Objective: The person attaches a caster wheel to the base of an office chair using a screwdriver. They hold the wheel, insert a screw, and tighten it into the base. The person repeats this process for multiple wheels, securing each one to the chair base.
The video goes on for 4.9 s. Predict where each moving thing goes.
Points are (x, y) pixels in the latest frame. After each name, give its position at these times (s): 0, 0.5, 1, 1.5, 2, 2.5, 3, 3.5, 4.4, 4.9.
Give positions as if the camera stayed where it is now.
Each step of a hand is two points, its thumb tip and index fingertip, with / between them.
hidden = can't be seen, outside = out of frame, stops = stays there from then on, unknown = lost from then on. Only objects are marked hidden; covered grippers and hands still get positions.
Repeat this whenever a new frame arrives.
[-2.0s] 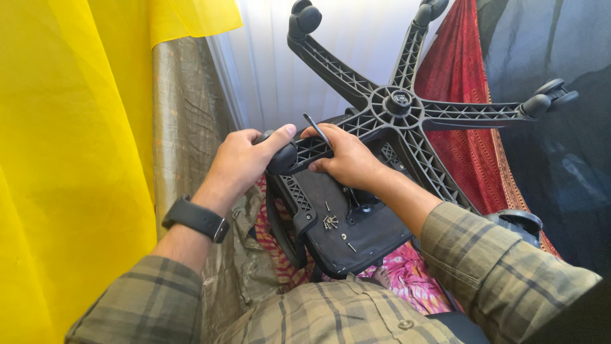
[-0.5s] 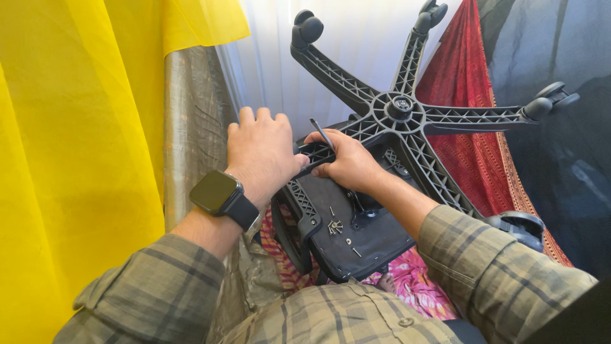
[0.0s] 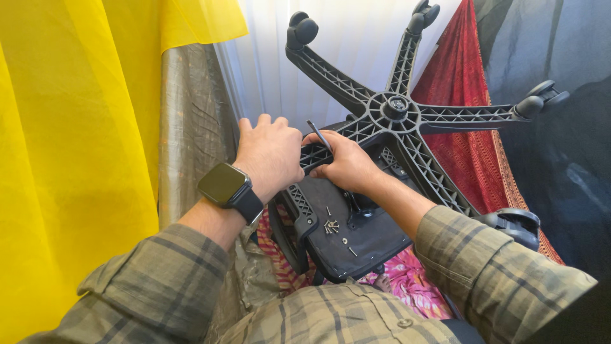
black caster wheel: hidden hidden hidden (280, 174) (273, 175) (274, 174) (277, 175) (281, 160) (292, 165) (295, 163)
black-handled screwdriver: (325, 141) (328, 143) (328, 146) (323, 144) (315, 153) (313, 150) (313, 146) (307, 156) (312, 171) hidden
left hand: (295, 173)/(290, 151) (296, 181)/(297, 166) (302, 176)/(302, 159) (314, 172)/(285, 167) (294, 179)/(288, 172) (312, 173)/(294, 180) (306, 160)/(295, 169) (292, 178)/(288, 152) (316, 179)/(285, 151) (316, 175)/(287, 152)
right hand: (313, 177)/(307, 144) (317, 180)/(312, 141) (320, 181)/(314, 145) (322, 182)/(314, 146) (306, 190)/(312, 144) (304, 192)/(311, 150) (303, 185)/(312, 147) (299, 186)/(312, 144) (310, 185)/(309, 143) (309, 182)/(309, 143)

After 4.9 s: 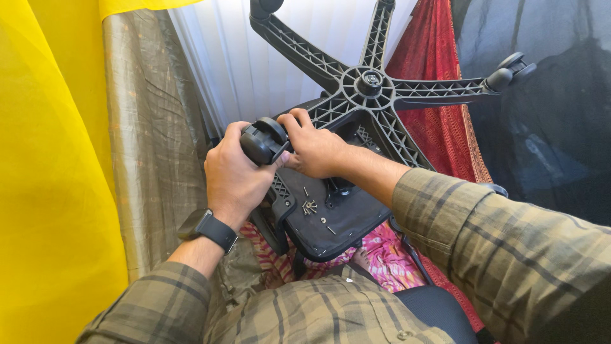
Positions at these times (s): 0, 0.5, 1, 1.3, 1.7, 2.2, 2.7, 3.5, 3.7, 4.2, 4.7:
black caster wheel: (264, 140) (263, 137) (262, 136) (268, 139) (261, 140) (263, 129) (241, 117) (238, 116) (237, 117) (243, 117) (249, 114)
black-handled screwdriver: hidden hidden hidden (290, 147) (315, 199) (313, 181) (300, 175) (274, 173) (272, 171) (275, 168) (302, 176)
left hand: (287, 153)/(254, 129) (281, 148)/(248, 130) (271, 153)/(256, 140) (278, 159)/(250, 132) (266, 156)/(253, 130) (289, 144)/(242, 131) (256, 136)/(221, 105) (258, 145)/(233, 95) (256, 145)/(233, 94) (258, 148)/(240, 93) (235, 135)/(264, 87)
right hand: (281, 161)/(280, 120) (280, 168)/(282, 118) (276, 165)/(280, 115) (304, 165)/(306, 138) (295, 180)/(296, 186) (302, 181)/(297, 182) (281, 169)/(288, 174) (268, 186)/(271, 174) (267, 186)/(270, 174) (273, 186)/(276, 171) (292, 192)/(294, 174)

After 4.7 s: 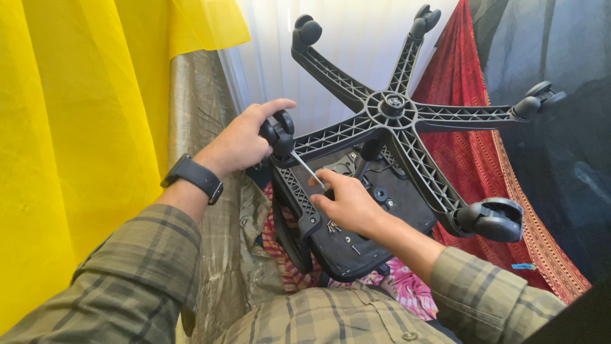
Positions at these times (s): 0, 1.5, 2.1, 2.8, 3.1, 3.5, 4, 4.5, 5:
black caster wheel: (278, 131) (292, 140) (296, 136) (257, 132) (255, 130) (253, 120) (250, 115) stops
black-handled screwdriver: (325, 187) (310, 187) (304, 180) (320, 154) (314, 132) (311, 123) (315, 118) (314, 115) (308, 119)
left hand: (265, 149)/(291, 107) (297, 160)/(286, 125) (303, 156)/(282, 130) (271, 140)/(278, 143) (271, 138)/(279, 140) (274, 132)/(276, 126) (273, 128)/(273, 122) (280, 133)/(272, 120) (282, 133)/(274, 124)
right hand: (315, 201)/(317, 185) (304, 195)/(309, 178) (301, 192)/(306, 177) (303, 166)/(304, 162) (291, 149)/(292, 142) (289, 135)/(290, 140) (289, 133)/(289, 132) (288, 134)/(290, 130) (285, 136)/(286, 137)

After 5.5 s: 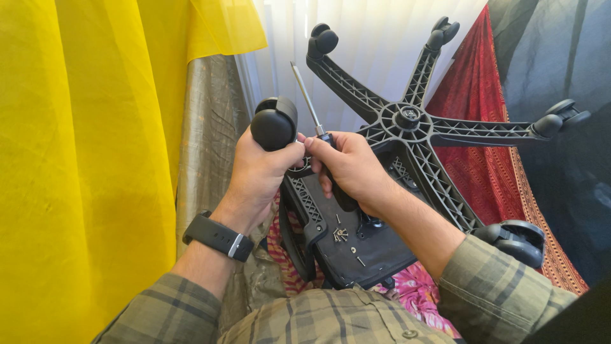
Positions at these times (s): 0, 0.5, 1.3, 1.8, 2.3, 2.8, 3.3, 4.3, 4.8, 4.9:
black caster wheel: (274, 123) (272, 118) (298, 122) (301, 137) (301, 141) (301, 152) (301, 160) (306, 169) (308, 174) (308, 174)
black-handled screwdriver: (323, 137) (329, 133) (328, 126) (330, 135) (330, 138) (327, 158) (331, 156) (337, 156) stops
black five-legged office chair base: (405, 121) (405, 121) (405, 121) (403, 122) (400, 122) (407, 120) (432, 118) (434, 115) (424, 111) (421, 111)
left hand: (302, 145)/(296, 133) (287, 144)/(289, 132) (293, 147)/(295, 119) (279, 147)/(282, 155) (286, 135)/(297, 149) (284, 141)/(294, 156) (286, 144)/(300, 159) (294, 150)/(304, 178) (297, 156)/(309, 175) (299, 154)/(308, 181)
right hand: (307, 139)/(312, 161) (307, 144)/(305, 153) (294, 112)/(300, 131) (302, 125)/(306, 138) (298, 131)/(303, 144) (299, 141)/(297, 158) (300, 147)/(306, 161) (311, 152)/(316, 166) (310, 160)/(318, 177) (311, 161)/(318, 178)

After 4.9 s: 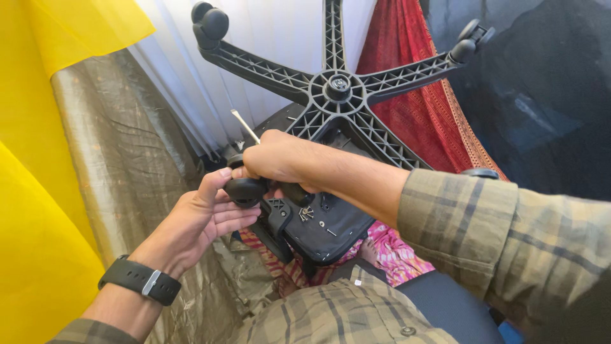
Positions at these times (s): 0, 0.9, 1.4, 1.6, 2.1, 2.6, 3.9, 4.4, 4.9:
black caster wheel: (244, 185) (244, 183) (241, 186) (239, 188) (229, 189) (233, 191) (226, 187) (210, 139) (240, 139)
black-handled screwdriver: (272, 161) (274, 184) (273, 172) (263, 172) (254, 168) (260, 173) (258, 167) (254, 144) (274, 150)
black five-legged office chair base: (336, 93) (324, 100) (326, 100) (326, 101) (326, 99) (334, 97) (331, 99) (333, 99) (321, 99)
left hand: (224, 168)/(250, 188) (224, 170)/(247, 190) (222, 169)/(244, 194) (222, 169)/(243, 197) (223, 164)/(240, 194) (227, 159)/(247, 173) (190, 171)/(235, 178) (214, 186)/(236, 185) (226, 185)/(232, 187)
right hand: (241, 172)/(256, 187) (238, 171)/(245, 191) (234, 173)/(245, 187) (228, 176)/(241, 186) (224, 175)/(242, 195) (226, 179)/(241, 197) (227, 173)/(236, 184) (222, 122)/(225, 146) (253, 124)/(248, 153)

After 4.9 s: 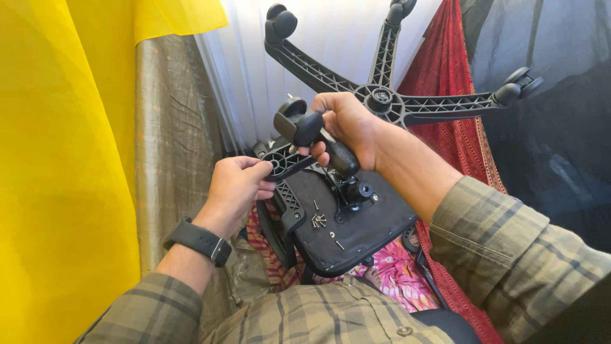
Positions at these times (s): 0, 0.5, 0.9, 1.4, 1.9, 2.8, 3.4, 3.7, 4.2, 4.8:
black caster wheel: (298, 122) (269, 138) (263, 142) (266, 154) (270, 157) (270, 156) (267, 158) (263, 154) (259, 142) (254, 138)
black-handled screwdriver: (325, 139) (301, 145) (300, 147) (305, 151) (314, 149) (311, 144) (299, 140) (298, 139) (310, 123) (321, 130)
left hand: (270, 162)/(272, 166) (260, 156)/(271, 161) (256, 140)/(277, 161) (267, 138)/(283, 153) (270, 140)/(283, 158) (269, 142)/(279, 149) (267, 142)/(281, 149) (263, 138)/(278, 147) (261, 128)/(270, 142) (274, 156)/(246, 128)
right hand: (312, 111)/(301, 136) (280, 125)/(278, 148) (271, 126)/(282, 155) (279, 144)/(282, 160) (283, 148)/(296, 160) (282, 153)/(288, 158) (279, 151)/(283, 154) (275, 146)/(280, 152) (286, 114)/(287, 122) (321, 146)/(311, 131)

